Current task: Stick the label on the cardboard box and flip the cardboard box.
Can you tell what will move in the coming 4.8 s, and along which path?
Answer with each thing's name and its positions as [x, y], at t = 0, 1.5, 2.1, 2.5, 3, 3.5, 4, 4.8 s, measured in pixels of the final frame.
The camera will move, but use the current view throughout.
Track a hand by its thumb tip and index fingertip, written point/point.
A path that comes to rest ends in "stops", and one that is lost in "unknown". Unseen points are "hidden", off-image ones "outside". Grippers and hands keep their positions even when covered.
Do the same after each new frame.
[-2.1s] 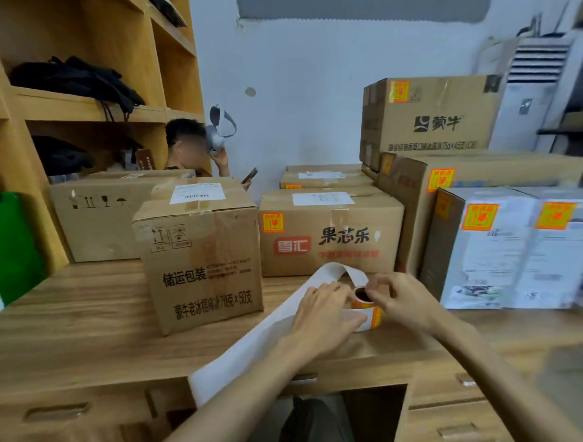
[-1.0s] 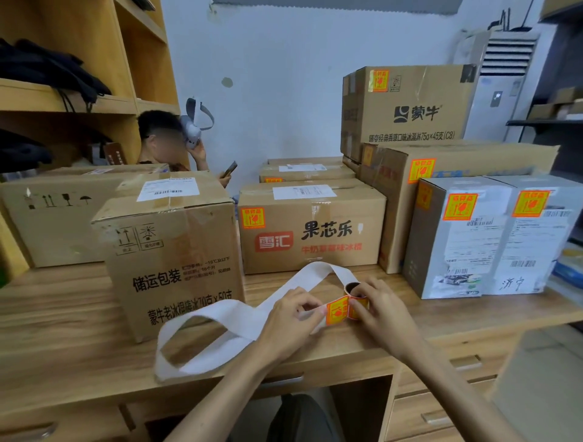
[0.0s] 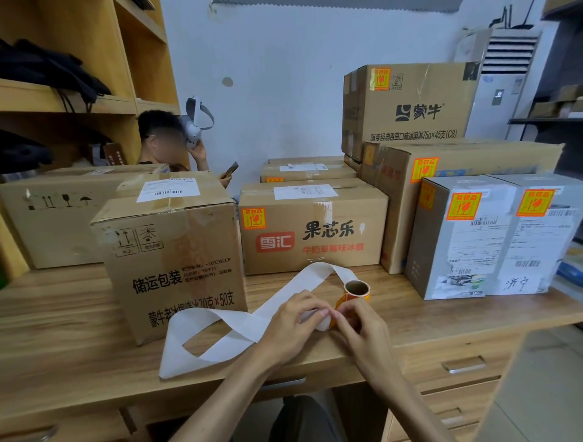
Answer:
orange fragile label: [335, 317] [369, 319] [335, 277] [301, 257] [263, 257] [158, 261] [125, 243] [125, 242]
left hand: [328, 307]/[337, 311] [320, 301]/[321, 298] [324, 267]/[323, 277] [296, 256]/[302, 260] [247, 254]/[250, 258] [142, 259]/[142, 264] [115, 242]/[113, 246] [115, 241]/[108, 251]
right hand: [334, 314]/[337, 316] [382, 322]/[383, 327] [347, 286]/[350, 295] [311, 277]/[317, 282] [288, 248]/[286, 254] [177, 255]/[181, 262] [143, 234]/[145, 237] [145, 236]/[148, 238]

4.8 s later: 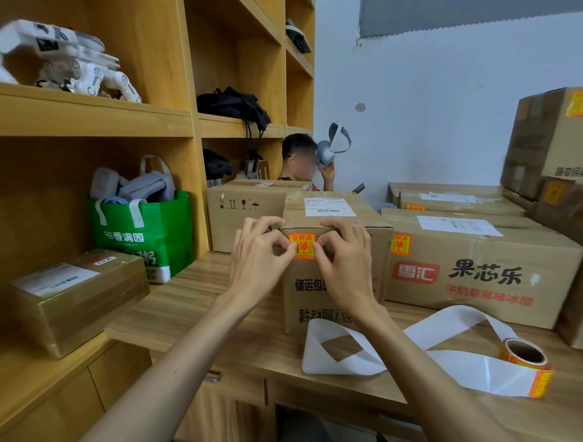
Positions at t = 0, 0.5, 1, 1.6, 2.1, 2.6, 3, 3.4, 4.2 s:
Mengniu popsicle cardboard box: [333, 262] [333, 262] [333, 262] [333, 262] [333, 262] [333, 262] [333, 262] [326, 263] [274, 271]
left hand: [294, 244]/[288, 251] [293, 243]/[272, 253] [295, 234]/[289, 219] [301, 231]/[290, 227] [289, 234]/[292, 222] [288, 244]/[290, 221] [291, 255]/[289, 220] [279, 252]/[280, 218] [277, 261]/[255, 228]
right hand: [316, 244]/[319, 246] [317, 243]/[322, 246] [311, 233]/[330, 224] [310, 228]/[329, 224] [316, 234]/[329, 226] [316, 246]/[330, 226] [316, 256]/[330, 226] [348, 241]/[359, 214] [309, 228]/[305, 220]

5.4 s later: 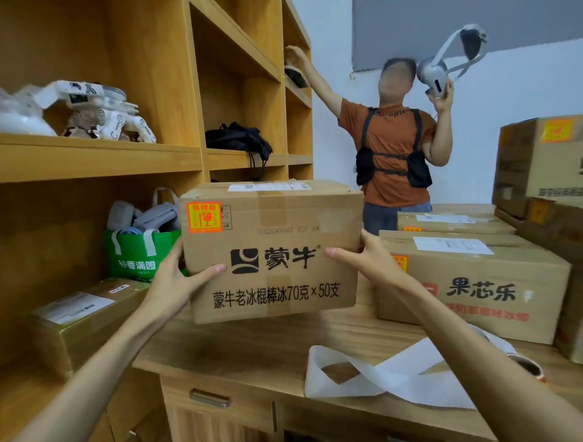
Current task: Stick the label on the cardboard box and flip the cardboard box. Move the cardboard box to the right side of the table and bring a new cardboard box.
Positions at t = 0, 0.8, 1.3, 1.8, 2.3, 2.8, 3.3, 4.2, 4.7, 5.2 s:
Mengniu popsicle cardboard box: [271, 251] [412, 174] [437, 177] [440, 189] [450, 187] stops
UN3481 cardboard box: [256, 239] [256, 239] [256, 239] [256, 239] [256, 239] [256, 239] [264, 246] [270, 253] [298, 267] [314, 281]
left hand: [224, 268]/[204, 236] [372, 176]/[354, 154] [403, 176]/[391, 158] [407, 189]/[392, 170] [414, 188]/[398, 170] [318, 205]/[313, 192] [237, 231]/[228, 215] [232, 238]/[222, 217] [251, 248]/[241, 230] [258, 257]/[247, 236]
right hand: [328, 248]/[334, 233] [464, 169]/[482, 158] [484, 171]/[502, 165] [493, 180]/[514, 173] [502, 187]/[515, 186] [396, 197]/[406, 201] [292, 226]/[300, 217] [301, 236]/[302, 221] [342, 250]/[340, 233] [368, 261]/[363, 237]

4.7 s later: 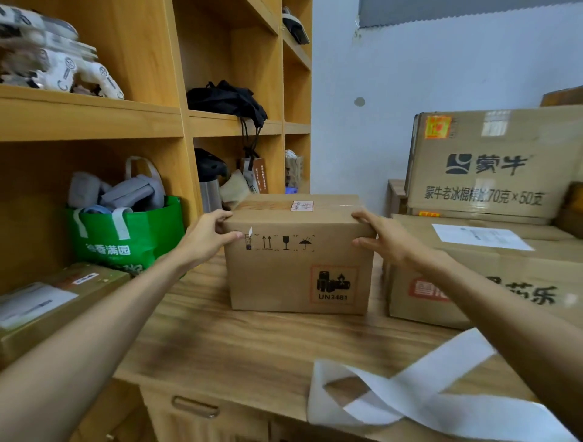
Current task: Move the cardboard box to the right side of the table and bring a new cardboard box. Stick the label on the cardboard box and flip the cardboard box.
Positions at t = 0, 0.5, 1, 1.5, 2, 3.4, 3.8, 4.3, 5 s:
UN3481 cardboard box: [299, 255] [319, 274] [327, 282] [326, 291] stops
label roll with trailing white backing strip: [544, 386] [544, 386] [544, 386] [521, 379] [537, 404] [522, 404] [513, 401] [521, 403] [539, 403]
orange fragile label: hidden hidden hidden hidden [554, 433] [491, 401] [486, 399] [491, 411] [504, 419]
left hand: [243, 234]/[232, 211] [253, 249]/[238, 221] [291, 259]/[283, 222] [478, 402]/[469, 368] [450, 387]/[447, 387] [465, 377]/[459, 378] [461, 378]/[467, 383] [469, 384]/[474, 388] [481, 395]/[492, 395]
right hand: [354, 240]/[352, 219] [390, 257]/[383, 227] [406, 265]/[411, 231] [509, 385]/[511, 383] [529, 412]/[530, 401] [517, 399]/[499, 393] [507, 393]/[505, 379] [484, 397]/[504, 405] [487, 396]/[490, 400]

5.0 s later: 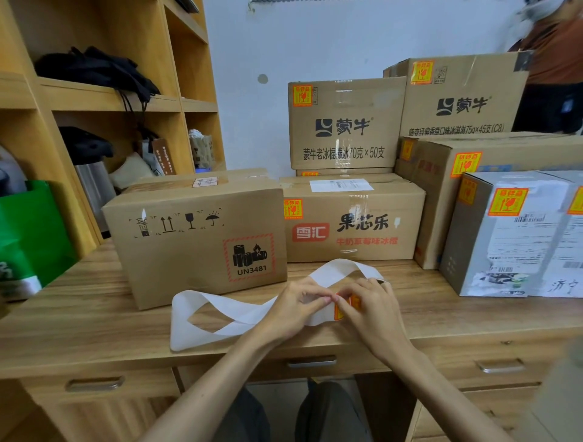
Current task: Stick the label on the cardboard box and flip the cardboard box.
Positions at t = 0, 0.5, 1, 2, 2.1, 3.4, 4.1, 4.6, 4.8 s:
orange fragile label: [344, 307] [344, 307] [345, 308] [356, 308] [360, 308] [222, 228] [196, 233] [207, 235] [200, 239]
left hand: [330, 296]/[338, 294] [331, 295]/[340, 294] [332, 297]/[341, 294] [321, 292]/[325, 291] [320, 293]/[326, 291] [210, 234]/[212, 229] [181, 246]/[185, 242] [170, 236]/[170, 229] [179, 243]/[181, 232]
right hand: [333, 295]/[337, 298] [337, 297]/[340, 301] [335, 298]/[339, 303] [367, 301]/[367, 306] [372, 298]/[371, 302] [255, 229]/[249, 240] [215, 239]/[209, 242] [227, 233]/[227, 238] [216, 235]/[218, 239]

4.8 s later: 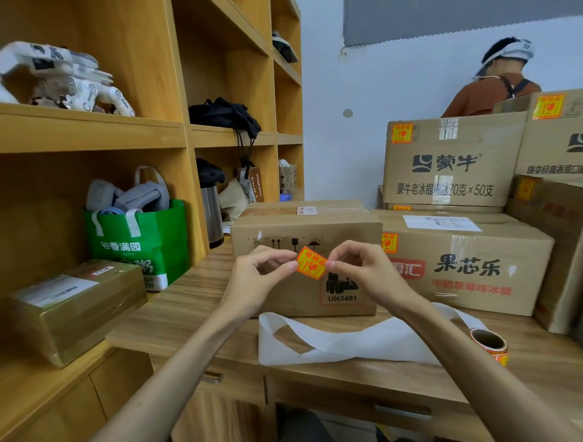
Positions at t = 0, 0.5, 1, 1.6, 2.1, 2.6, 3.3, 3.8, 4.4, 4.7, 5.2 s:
UN3481 cardboard box: [306, 259] [306, 259] [306, 259] [306, 259] [306, 259] [306, 259] [306, 259] [306, 259] [306, 259] [307, 253] [294, 256]
orange fragile label: [312, 263] [282, 258] [254, 248] [252, 244] [252, 244] [252, 244] [252, 244] [252, 244] [252, 244] [253, 246] [266, 253]
left hand: [294, 265]/[296, 255] [270, 265]/[271, 262] [244, 250]/[244, 247] [243, 248]/[242, 242] [244, 246]/[243, 242] [244, 247]/[241, 250] [247, 235]/[247, 219] [245, 243]/[245, 220] [246, 255]/[243, 218] [247, 253]/[243, 220] [233, 232]/[241, 220]
right hand: [326, 262]/[327, 265] [291, 253]/[295, 245] [266, 250]/[267, 254] [261, 247]/[264, 251] [262, 247]/[266, 251] [263, 247]/[268, 252] [259, 234]/[274, 224] [260, 239]/[276, 227] [259, 250]/[277, 224] [260, 252]/[278, 226] [261, 254]/[269, 227]

